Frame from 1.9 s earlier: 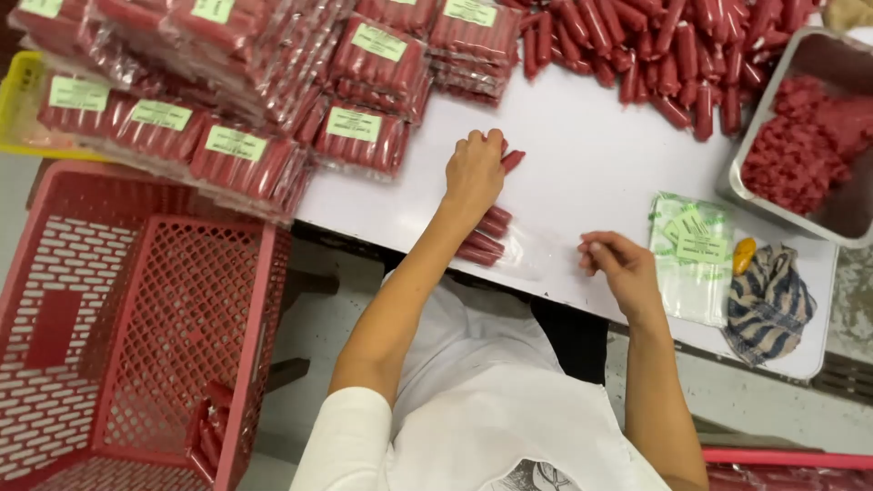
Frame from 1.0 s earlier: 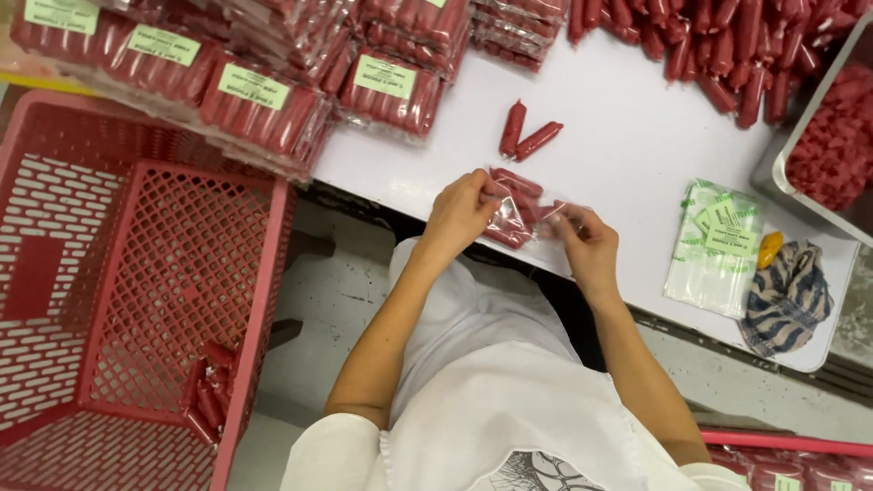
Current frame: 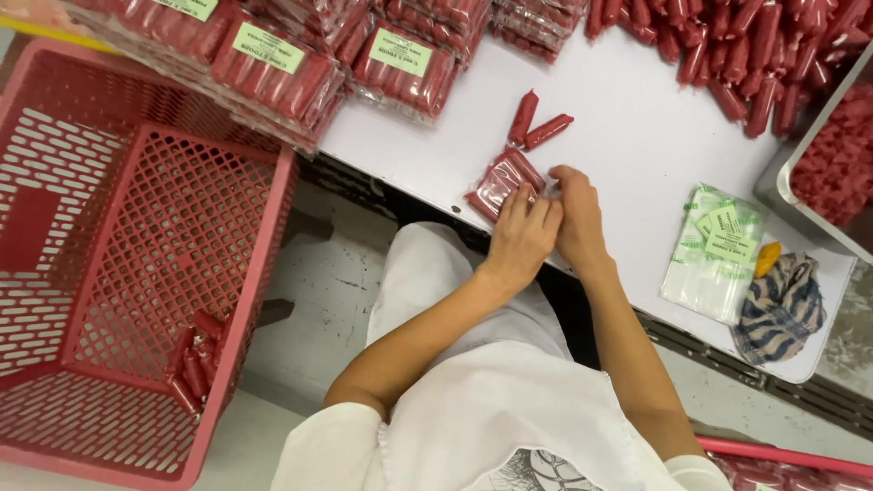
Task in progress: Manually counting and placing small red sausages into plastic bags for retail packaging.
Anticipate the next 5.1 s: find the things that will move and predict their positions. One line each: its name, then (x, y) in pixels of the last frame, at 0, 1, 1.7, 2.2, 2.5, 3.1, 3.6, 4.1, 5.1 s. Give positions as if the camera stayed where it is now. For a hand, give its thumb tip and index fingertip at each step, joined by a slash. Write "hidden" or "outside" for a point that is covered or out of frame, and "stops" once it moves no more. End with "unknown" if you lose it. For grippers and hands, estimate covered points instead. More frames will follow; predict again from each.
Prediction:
clear plastic bag of red sausages: (507, 187) (507, 191) (540, 180) (536, 187) (524, 186) (513, 195) (519, 193) (537, 227) (514, 194)
pale green paper label: (728, 245) (728, 245) (728, 245) (732, 245) (550, 286) (524, 209) (529, 216) (535, 224) hidden
left hand: (551, 212)/(555, 201) (526, 255)/(522, 252) (548, 192)/(556, 189) (549, 254)/(544, 253) (547, 252)/(543, 250) (500, 209)/(502, 193) (548, 205)/(546, 197) (555, 167)/(557, 169) (534, 199)/(526, 167)
right hand: (543, 201)/(556, 170) (512, 218)/(521, 185) (728, 245)/(742, 223) (747, 262)/(750, 254) (556, 288)/(559, 296) (533, 210)/(529, 220) (536, 295)/(534, 254) (571, 227)/(589, 215) (522, 215)/(518, 188)

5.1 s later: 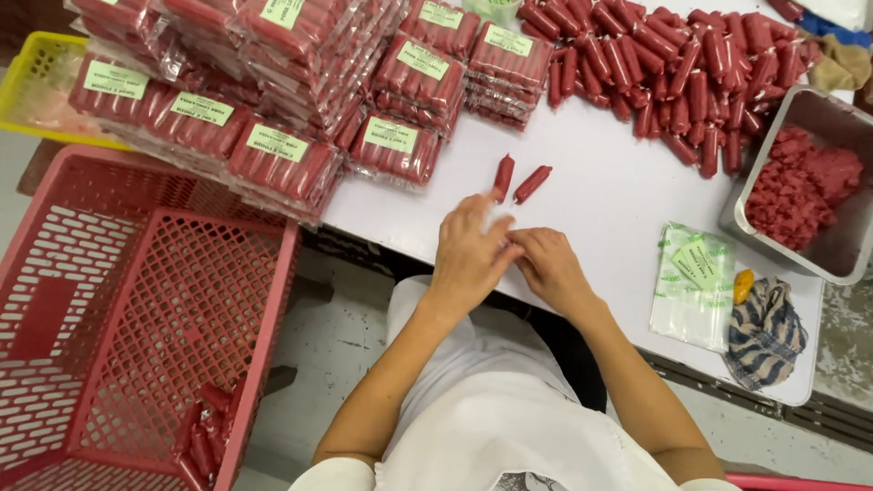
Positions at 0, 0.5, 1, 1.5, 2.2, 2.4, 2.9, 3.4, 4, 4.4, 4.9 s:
clear plastic bag of red sausages: (502, 243) (509, 245) (404, 144) (382, 139) (394, 151) stops
small red sausage: (503, 177) (503, 177) (503, 177) (503, 177) (503, 177) (503, 177) (503, 177) (383, 259) (191, 389) (178, 405) (166, 420)
small red sausage: (532, 183) (532, 183) (532, 183) (532, 183) (532, 183) (532, 183) (532, 183) (407, 261) (211, 384) (197, 399) (184, 413)
clear plastic packaging bag: hidden hidden hidden (694, 290) (738, 343) (701, 299) (480, 244) (308, 327) (248, 480) outside outside
left hand: (521, 246)/(509, 219) (473, 263)/(474, 232) (427, 156)/(412, 133) (448, 161)/(425, 121) (701, 340)/(702, 322) (645, 294)/(643, 294) (465, 253)/(454, 246) (294, 350)/(288, 345) outside outside outside
right hand: (513, 260)/(506, 237) (520, 261)/(526, 216) (428, 147)/(425, 128) (686, 318)/(684, 310) (831, 385)/(806, 371) (775, 300)/(772, 292) (539, 206)/(527, 198) (509, 207)/(494, 201) (170, 397)/(158, 390) (173, 449)/(180, 419) (126, 441)/(146, 423)

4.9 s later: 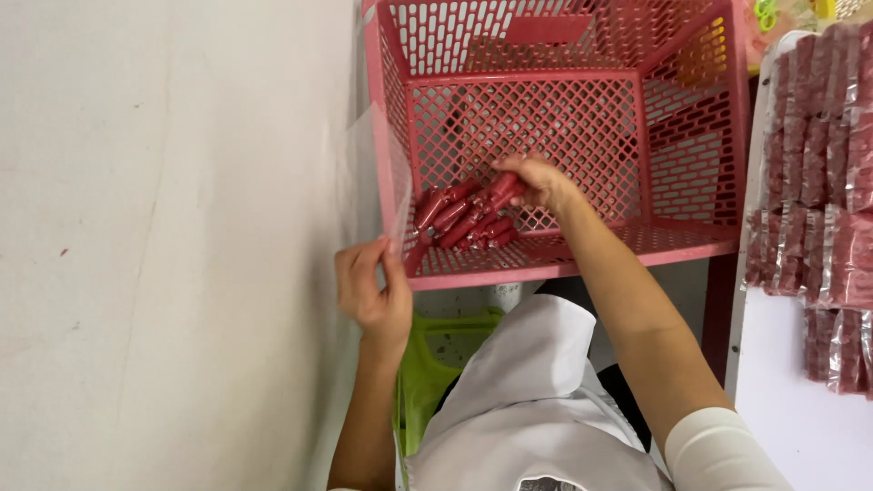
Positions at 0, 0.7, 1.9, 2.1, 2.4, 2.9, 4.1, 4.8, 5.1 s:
clear plastic packaging bag: (378, 177) (474, 162) outside outside outside outside outside outside outside
handful of red sausages: (491, 198) (522, 176) outside outside outside outside outside outside outside
small red sausage: hidden hidden hidden hidden hidden hidden hidden (586, 228) outside
left hand: (390, 241)/(384, 240) (482, 225)/(482, 221) outside outside outside outside (800, 453)/(830, 460) (585, 253)/(585, 232) outside
right hand: (492, 166)/(501, 171) (518, 155)/(536, 139) outside outside outside outside outside unknown

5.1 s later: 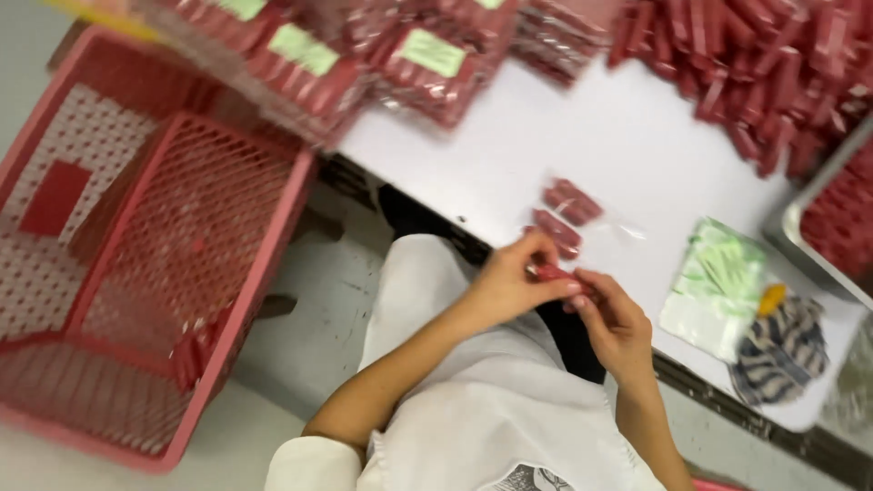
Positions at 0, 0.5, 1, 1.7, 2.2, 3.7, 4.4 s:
small red sausage: (557, 277) (600, 238) (566, 220) hidden hidden hidden hidden
pale green paper label: (716, 270) (716, 270) (716, 270) (716, 270) (716, 270) (749, 273) (573, 232)
left hand: (566, 286)/(546, 262) (556, 211)/(555, 197) (549, 210)/(554, 190) (586, 238)/(594, 226) (572, 246)/(583, 234) (597, 269)/(601, 268) (602, 273)/(599, 275)
right hand: (579, 302)/(591, 265) (609, 246)/(613, 235) (574, 238)/(576, 235) (596, 248)/(600, 227) (590, 263)/(607, 239) (755, 276)/(766, 276) (582, 239)/(577, 250)

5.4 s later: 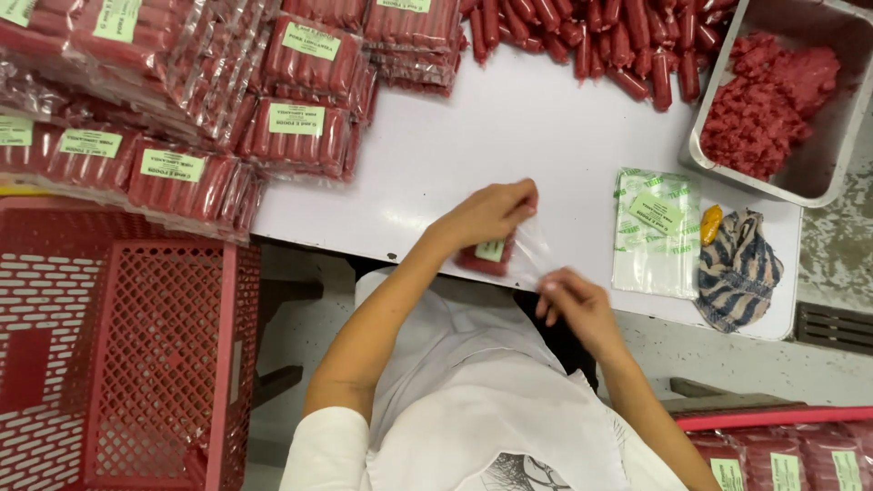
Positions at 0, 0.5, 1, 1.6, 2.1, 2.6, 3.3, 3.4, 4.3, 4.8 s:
clear plastic packaging bag: (494, 250) (474, 222) (471, 270) (469, 245) (414, 209) (381, 170) (436, 235) (438, 236) (311, 138) (315, 112)
pale green paper label: (490, 250) (468, 237) hidden hidden (394, 215) (357, 167) (455, 224) (459, 226) (308, 128) (284, 111)
left hand: (529, 214)/(532, 207) (471, 221)/(465, 206) (454, 301)/(448, 311) (446, 255)/(436, 233) (369, 229)/(339, 199) (351, 198)/(326, 177) (448, 266)/(448, 235) (452, 267)/(453, 235) (306, 178)/(292, 152) (288, 179)/(272, 160)
right hand: (547, 281)/(541, 277) (484, 205)/(486, 186) (492, 295)/(480, 287) (464, 257)/(454, 232) (426, 229)/(430, 174) (395, 183)/(390, 158) (480, 241)/(477, 223) (484, 242)/(481, 224) (349, 174)/(344, 125) (328, 164)/(315, 122)

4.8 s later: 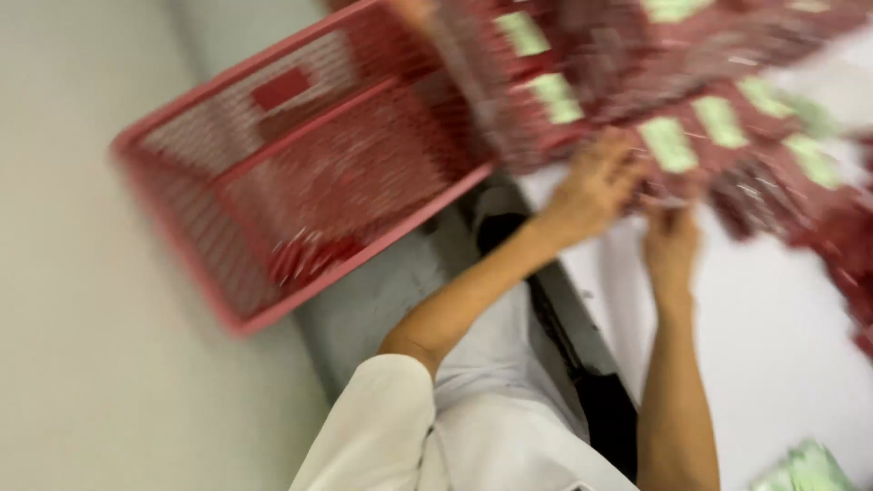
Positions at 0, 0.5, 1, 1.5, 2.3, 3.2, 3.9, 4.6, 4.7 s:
clear plastic packaging bag: (666, 161) (624, 174) stops
bunch of small red sausages: (308, 258) (307, 266) (308, 256) (322, 239) (466, 202) (667, 273) stops
clear plastic packaging bag: hidden hidden hidden hidden hidden outside outside (581, 259) (567, 266)
left hand: (627, 188)/(639, 167) (294, 281)/(274, 247) (295, 276)/(267, 245) (295, 205)/(284, 230) (475, 178)/(462, 132) (759, 370)/(782, 355) outside (570, 290)/(564, 289) (560, 292)/(555, 291)
right hand: (652, 204)/(686, 174) (335, 240)/(327, 229) (307, 243)/(328, 238) (290, 207)/(312, 225) (490, 167)/(482, 159) outside outside (705, 317)/(706, 301) (709, 310)/(718, 302)

